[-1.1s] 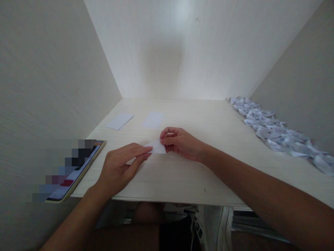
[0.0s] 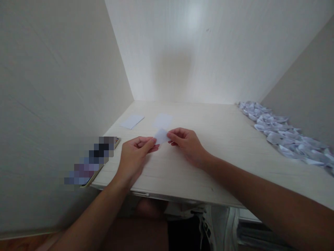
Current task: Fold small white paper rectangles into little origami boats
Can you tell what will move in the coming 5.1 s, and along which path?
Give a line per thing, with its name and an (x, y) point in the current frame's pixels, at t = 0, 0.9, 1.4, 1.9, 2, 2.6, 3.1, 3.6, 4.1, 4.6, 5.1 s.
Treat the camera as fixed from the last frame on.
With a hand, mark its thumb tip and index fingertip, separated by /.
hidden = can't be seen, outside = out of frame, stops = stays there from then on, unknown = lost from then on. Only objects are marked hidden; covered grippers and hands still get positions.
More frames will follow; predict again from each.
folded white paper: (162, 137) (172, 122) (166, 121) (168, 124) (168, 124) (163, 139) (165, 139) (161, 140) (166, 139) (165, 135) (166, 130)
left hand: (159, 137)/(155, 139) (169, 121)/(165, 125) (159, 122)/(155, 124) (163, 125)/(158, 128) (164, 125)/(158, 128) (171, 138)/(169, 137) (168, 136)/(169, 137) (167, 139)/(169, 139) (165, 135)/(165, 131) (157, 133)/(157, 134) (158, 131)/(154, 130)
right hand: (165, 133)/(168, 135) (179, 119)/(185, 120) (181, 119)/(179, 124) (175, 125)/(178, 124) (176, 125)/(180, 123) (168, 136)/(170, 137) (172, 130)/(173, 134) (169, 136)/(170, 136) (171, 135)/(172, 135) (173, 131)/(174, 130) (173, 130)/(175, 129)

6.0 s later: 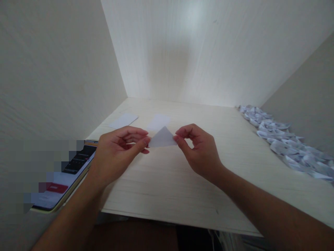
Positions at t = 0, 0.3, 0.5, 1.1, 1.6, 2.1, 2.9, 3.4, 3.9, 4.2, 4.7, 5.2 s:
left hand: (152, 138)/(149, 134) (152, 139)/(149, 137) (150, 139)/(150, 136) (152, 142)/(153, 141) (148, 138)/(147, 137) (154, 142)/(150, 144) (158, 142)/(155, 138) (161, 146)/(155, 144) (164, 149)/(156, 144) (165, 151)/(159, 142) (158, 145)/(152, 138) (158, 140)/(147, 140)
right hand: (175, 136)/(177, 137) (174, 137)/(177, 137) (171, 139)/(176, 138) (172, 136)/(176, 136) (169, 143)/(170, 137) (171, 141)/(172, 139) (168, 140)/(173, 140) (166, 146)/(171, 142) (162, 150)/(166, 149) (163, 152)/(165, 149) (164, 149)/(169, 143) (171, 139)/(178, 140)

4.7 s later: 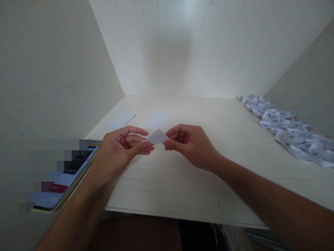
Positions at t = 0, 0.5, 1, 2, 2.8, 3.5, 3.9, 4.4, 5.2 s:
folded white paper: (158, 137) (159, 130) (158, 126) (156, 144) (158, 156) (160, 173) (161, 178) (159, 143) (159, 127)
left hand: (154, 141)/(148, 134) (153, 136)/(141, 136) (143, 133)/(138, 134) (152, 148)/(144, 142) (156, 163)/(149, 161) (162, 182)/(167, 190) (155, 219)/(174, 222) (151, 162)/(159, 162) (147, 132)/(144, 130)
right hand: (160, 144)/(166, 138) (166, 134)/(174, 134) (170, 131)/(172, 134) (164, 150)/(168, 150) (164, 157)/(167, 156) (166, 163)/(167, 157) (170, 168)/(168, 161) (169, 142)/(174, 139) (173, 132)/(183, 132)

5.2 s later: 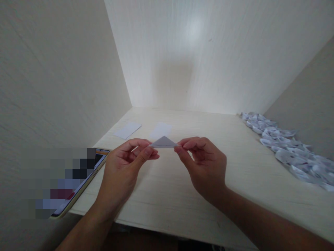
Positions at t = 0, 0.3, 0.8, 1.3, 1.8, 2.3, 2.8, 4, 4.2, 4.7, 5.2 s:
folded white paper: (164, 142) (165, 143) (169, 144) (169, 143) (166, 149) (166, 145) (166, 144) (164, 141) (164, 141) (164, 145) (163, 150)
left hand: (153, 146)/(150, 144) (153, 146)/(152, 148) (158, 148)/(159, 153) (161, 150)/(157, 153) (154, 150)/(154, 151) (153, 148)/(153, 151) (156, 144)/(156, 154) (163, 145)/(157, 131) (164, 145)/(156, 131) (167, 148)/(156, 136) (168, 151)/(155, 140)
right hand: (176, 148)/(185, 149) (179, 150)/(184, 147) (185, 150)/(186, 146) (183, 146)/(187, 141) (176, 147)/(178, 149) (173, 146)/(175, 149) (174, 145)/(175, 149) (169, 152)/(170, 154) (169, 152)/(170, 155) (165, 156)/(166, 160) (160, 162)/(162, 169)

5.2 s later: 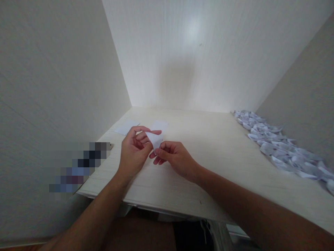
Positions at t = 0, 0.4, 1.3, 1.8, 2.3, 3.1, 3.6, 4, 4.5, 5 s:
folded white paper: (155, 140) (152, 143) (162, 137) (162, 135) (168, 136) (157, 138) (159, 139) (161, 138) (161, 136) (161, 134)
left hand: (159, 141)/(148, 132) (156, 142)/(144, 138) (157, 137)/(160, 130) (159, 136)/(158, 131) (165, 139)/(168, 136) (162, 140)/(149, 137) (157, 136)/(156, 134) (159, 139)/(157, 135) (158, 138)/(155, 136) (157, 134)/(158, 132)
right hand: (152, 150)/(154, 156) (152, 152)/(152, 156) (165, 139)/(162, 144) (168, 135)/(165, 140) (167, 136)/(162, 141) (157, 144)/(154, 148) (158, 143)/(157, 148) (159, 142)/(157, 145) (163, 135)/(163, 135) (163, 139)/(163, 138)

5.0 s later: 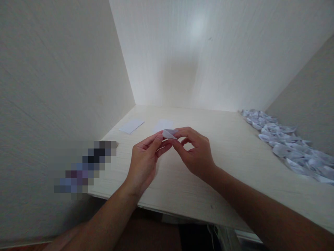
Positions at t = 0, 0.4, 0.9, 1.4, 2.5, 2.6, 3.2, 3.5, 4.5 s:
folded white paper: (170, 134) (172, 137) (172, 137) (173, 139) (170, 138) (170, 138) (167, 136) (168, 140) (169, 142)
left hand: (165, 134)/(165, 131) (168, 135)/(170, 134) (168, 137)/(171, 135) (169, 138)/(173, 136) (169, 138)/(166, 134) (169, 138)/(166, 134) (165, 139)/(161, 130) (168, 141)/(166, 137) (165, 140)/(165, 143)
right hand: (171, 139)/(171, 138) (169, 142)/(164, 141) (169, 144)/(166, 142) (170, 144)/(166, 142) (172, 132)/(169, 133) (173, 131)/(171, 133) (167, 141)/(170, 137) (163, 145)/(166, 145) (162, 146)/(166, 149)

